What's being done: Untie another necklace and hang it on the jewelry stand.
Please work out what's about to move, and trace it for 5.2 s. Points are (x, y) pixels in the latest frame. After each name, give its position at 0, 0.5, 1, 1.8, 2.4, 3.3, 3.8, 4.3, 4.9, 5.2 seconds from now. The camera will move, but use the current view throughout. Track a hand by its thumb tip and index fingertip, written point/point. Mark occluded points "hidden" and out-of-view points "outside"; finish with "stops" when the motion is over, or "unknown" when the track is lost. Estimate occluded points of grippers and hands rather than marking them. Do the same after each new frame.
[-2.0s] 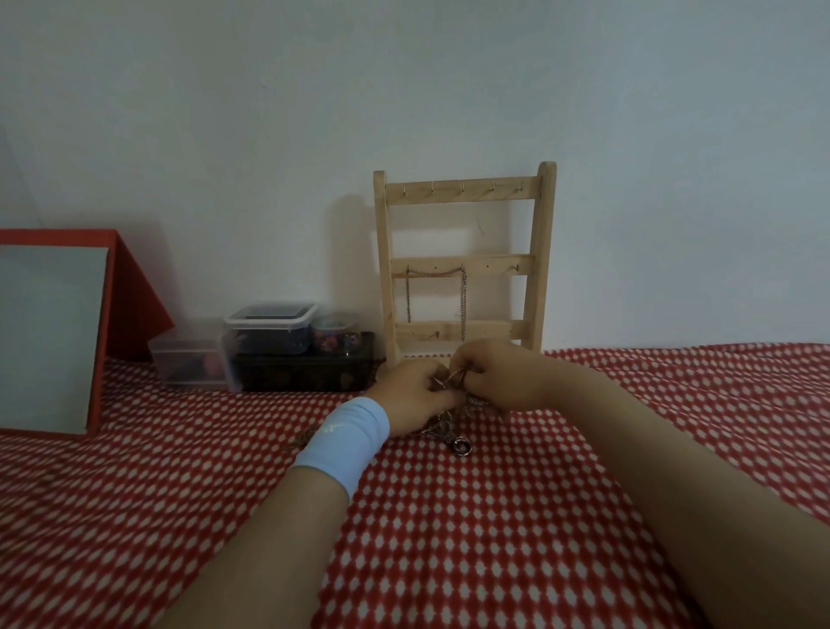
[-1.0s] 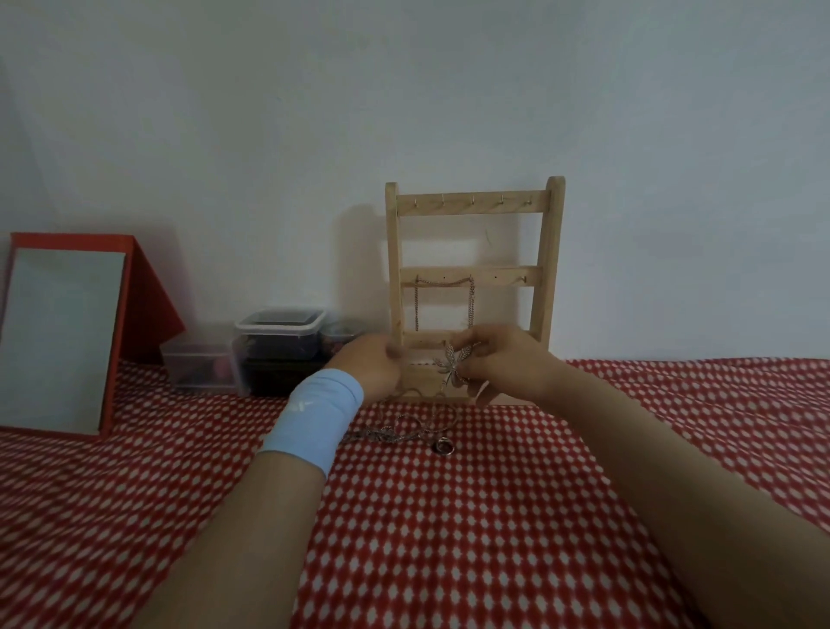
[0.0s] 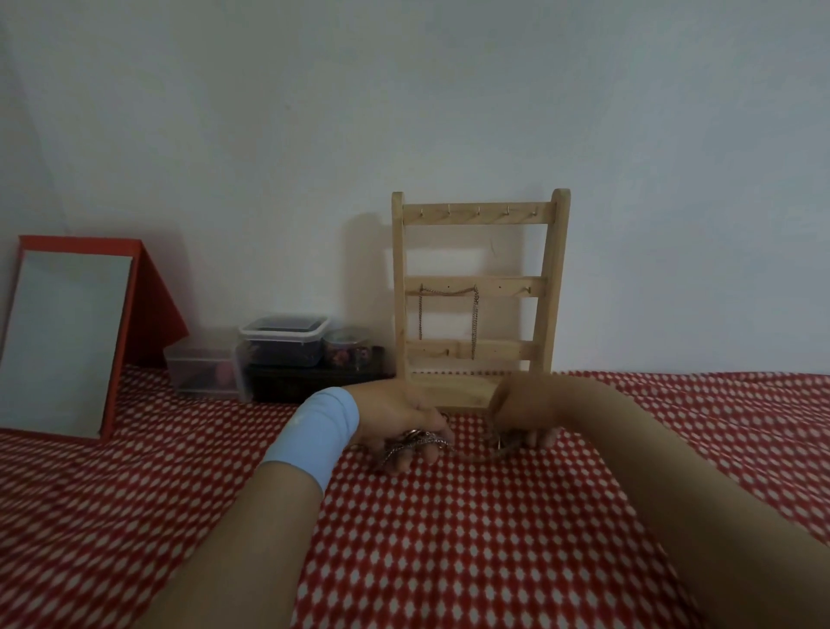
tangled bunch of silver necklaces: (428, 444) (431, 424) (435, 411) (448, 420) (431, 415) (435, 408) (427, 416) (430, 417) (438, 418) (437, 413)
left hand: (447, 417)/(453, 439) (412, 420)/(441, 392) (426, 384)/(436, 392) (453, 392)/(462, 402) (417, 380)/(426, 389) (430, 386)/(441, 383) (426, 390)/(435, 406) (423, 380)/(432, 386) (444, 379)/(442, 376) (432, 365)/(430, 393)
right hand: (495, 424)/(497, 426) (427, 423)/(423, 389) (458, 344)/(455, 356) (463, 336)/(453, 351) (445, 377)/(439, 381) (446, 357)/(439, 369) (438, 379)/(443, 384) (434, 387)/(436, 403) (450, 360)/(438, 376) (456, 357)/(454, 392)

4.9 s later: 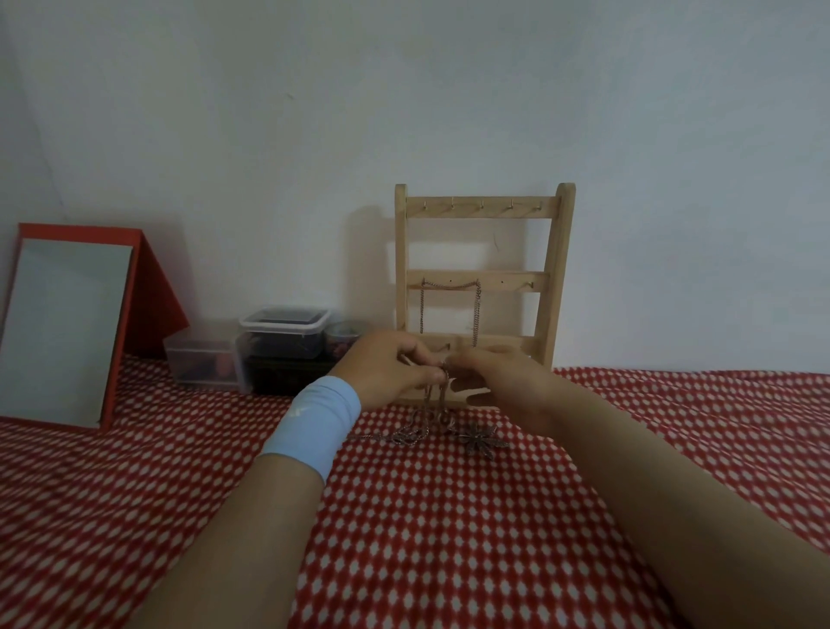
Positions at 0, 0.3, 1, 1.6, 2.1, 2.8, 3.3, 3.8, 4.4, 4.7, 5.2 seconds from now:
tangled bunch of silver necklaces: (438, 412) (437, 407) (435, 399) (451, 410) (461, 401) (446, 417) (438, 419) stops
left hand: (445, 373)/(443, 370) (433, 359)/(431, 387) (425, 355)/(426, 381) (452, 360)/(462, 395) (445, 370)/(452, 383) (437, 363)/(437, 388) (436, 360)/(441, 393) (432, 369)/(436, 379) (436, 369)/(441, 364) (442, 373)/(447, 368) (442, 379)/(442, 362)
right hand: (452, 354)/(439, 370) (457, 351)/(455, 386) (450, 354)/(443, 362) (465, 368)/(468, 364) (468, 369)/(483, 338) (444, 381)/(439, 373) (446, 370)/(441, 381) (443, 378)/(441, 384) (446, 373)/(447, 380) (451, 369)/(446, 388) (446, 382)/(442, 381)

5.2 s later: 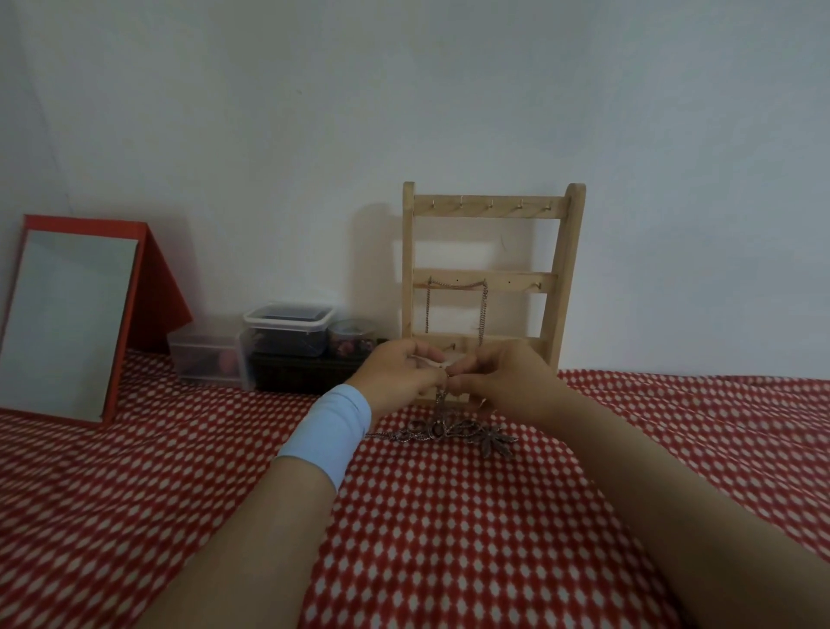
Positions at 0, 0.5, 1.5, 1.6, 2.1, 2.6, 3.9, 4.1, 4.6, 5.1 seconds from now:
tangled bunch of silver necklaces: (442, 423) (436, 423) (438, 448) (430, 446) (398, 440) (395, 421) (445, 408) stops
left hand: (447, 378)/(448, 362) (432, 376)/(445, 376) (456, 438)/(453, 422) (450, 413)/(442, 425) (427, 406)/(443, 400) (422, 406)/(406, 426) (443, 380)/(450, 387) (441, 383)/(447, 383) (444, 379)/(447, 371) (433, 366)/(423, 389)
right hand: (451, 383)/(447, 381) (452, 361)/(448, 377) (454, 374)/(450, 382) (459, 354)/(452, 356) (444, 452)/(442, 445) (510, 412)/(521, 416) (456, 376)/(448, 390) (454, 372)/(446, 384) (454, 375)/(444, 384) (461, 375)/(456, 386)

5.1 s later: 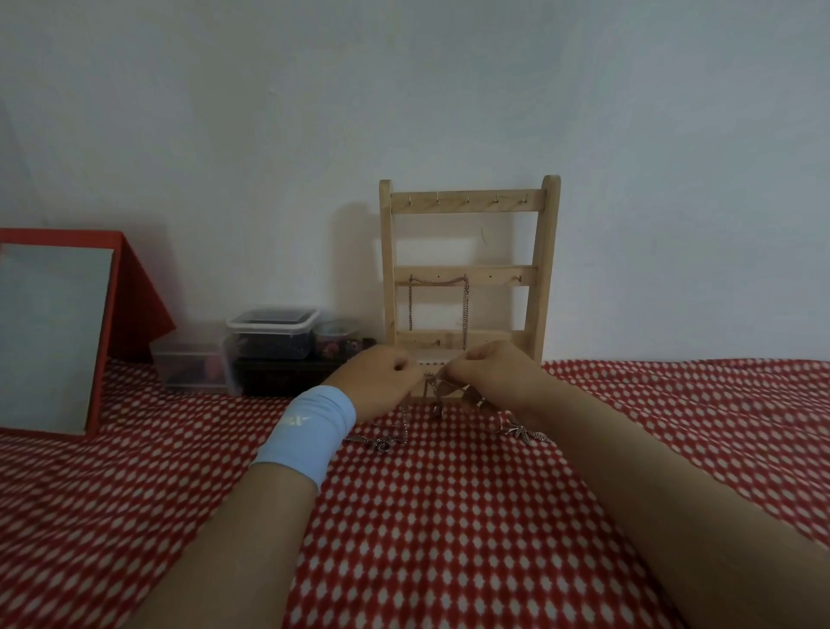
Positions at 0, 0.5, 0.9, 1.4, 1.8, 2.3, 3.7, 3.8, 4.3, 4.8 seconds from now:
tangled bunch of silver necklaces: (434, 402) (451, 396) (460, 399) (451, 407) (445, 414) (414, 441) (425, 421) (426, 425) (434, 433) (430, 427)
left hand: (416, 364)/(408, 386) (428, 343)/(427, 363) (412, 320)/(437, 337) (426, 345)/(451, 369) (413, 321)/(404, 339) (414, 335)/(418, 357) (415, 390)/(427, 394) (420, 389)/(430, 395) (433, 404)/(435, 392) (424, 400)/(430, 398)
right hand: (445, 371)/(440, 382) (449, 375)/(446, 385) (458, 375)/(456, 382) (480, 389)/(468, 384) (453, 360)/(471, 369) (415, 418)/(409, 423) (438, 380)/(435, 414) (431, 384)/(440, 414) (429, 377)/(427, 398) (437, 411)/(442, 401)

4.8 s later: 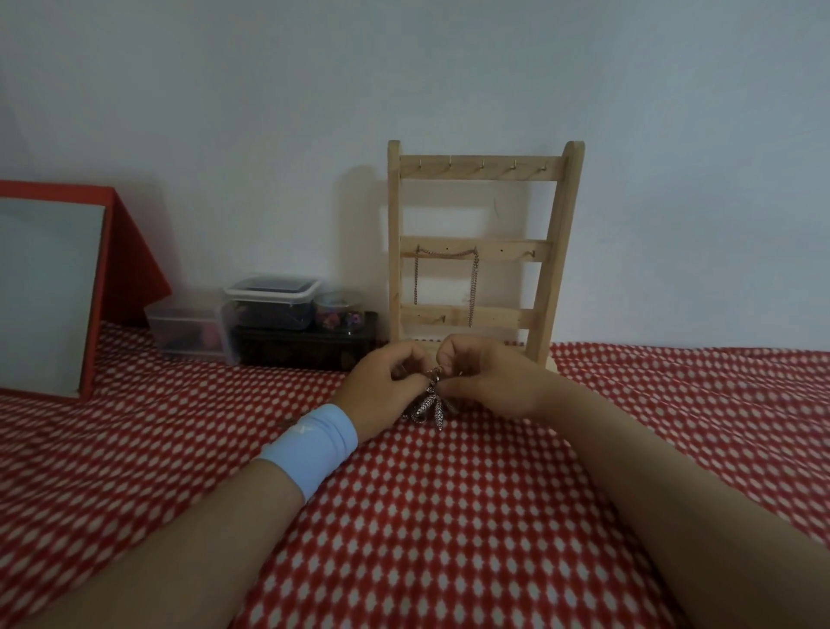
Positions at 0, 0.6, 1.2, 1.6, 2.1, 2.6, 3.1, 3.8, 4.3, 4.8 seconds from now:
tangled bunch of silver necklaces: (432, 405) (428, 392) (412, 380) (417, 389) (422, 399) (429, 389) (420, 378) (438, 363) (412, 388) (411, 393)
left hand: (427, 376)/(433, 375) (425, 358)/(429, 373) (405, 343)/(426, 341) (424, 360)/(432, 343) (439, 372)/(440, 375) (439, 377)/(448, 340) (416, 346)/(416, 346) (455, 365)/(449, 333) (419, 365)/(406, 398) (421, 358)/(428, 380)
right hand: (439, 388)/(445, 378) (441, 360)/(441, 342) (445, 342)/(436, 328) (435, 357)/(431, 360) (422, 344)/(437, 365) (441, 348)/(434, 355) (464, 342)/(460, 355) (454, 298)/(443, 309) (465, 341)/(468, 347) (416, 395)/(407, 379)

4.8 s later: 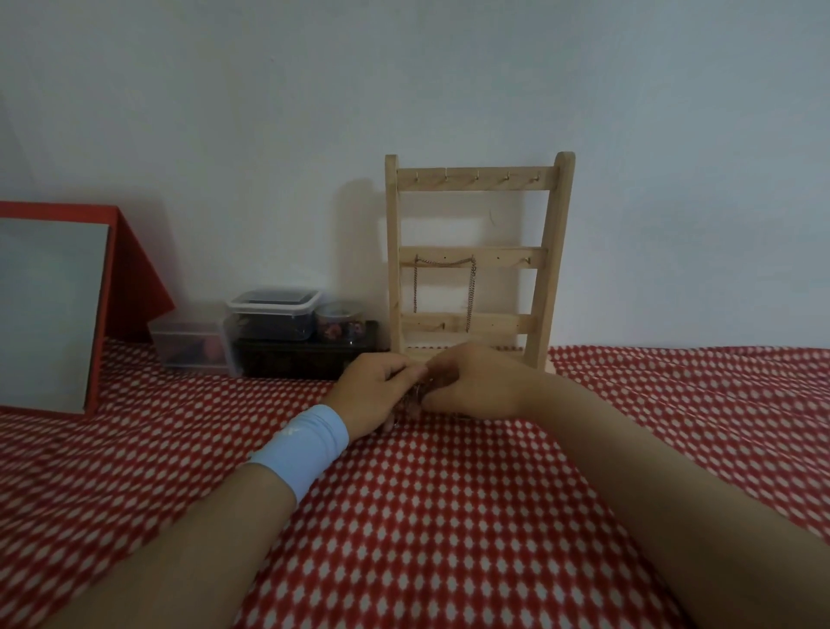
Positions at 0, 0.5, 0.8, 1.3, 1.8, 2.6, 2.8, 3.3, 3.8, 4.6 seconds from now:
tangled bunch of silver necklaces: (414, 399) (432, 377) (444, 392) (453, 428) (493, 434) (497, 429) stops
thin gold chain necklace: hidden hidden hidden hidden (376, 415) (416, 367) (416, 364) (433, 377) (422, 379) (427, 372)
left hand: (423, 365)/(430, 386) (414, 362)/(413, 387) (417, 346)/(415, 375) (385, 403)/(393, 403) (410, 389)/(404, 416) (365, 366)/(387, 384) (368, 379)/(386, 394) (336, 393)/(330, 408) (426, 375)/(436, 371) (425, 366)/(434, 361)
right hand: (419, 402)/(410, 385) (437, 364)/(436, 380) (443, 370)/(450, 388) (423, 394)/(412, 388) (461, 404)/(454, 393) (460, 351)/(464, 372) (474, 357)/(456, 362) (445, 368)/(438, 377) (434, 359)/(433, 377) (434, 364)/(430, 359)

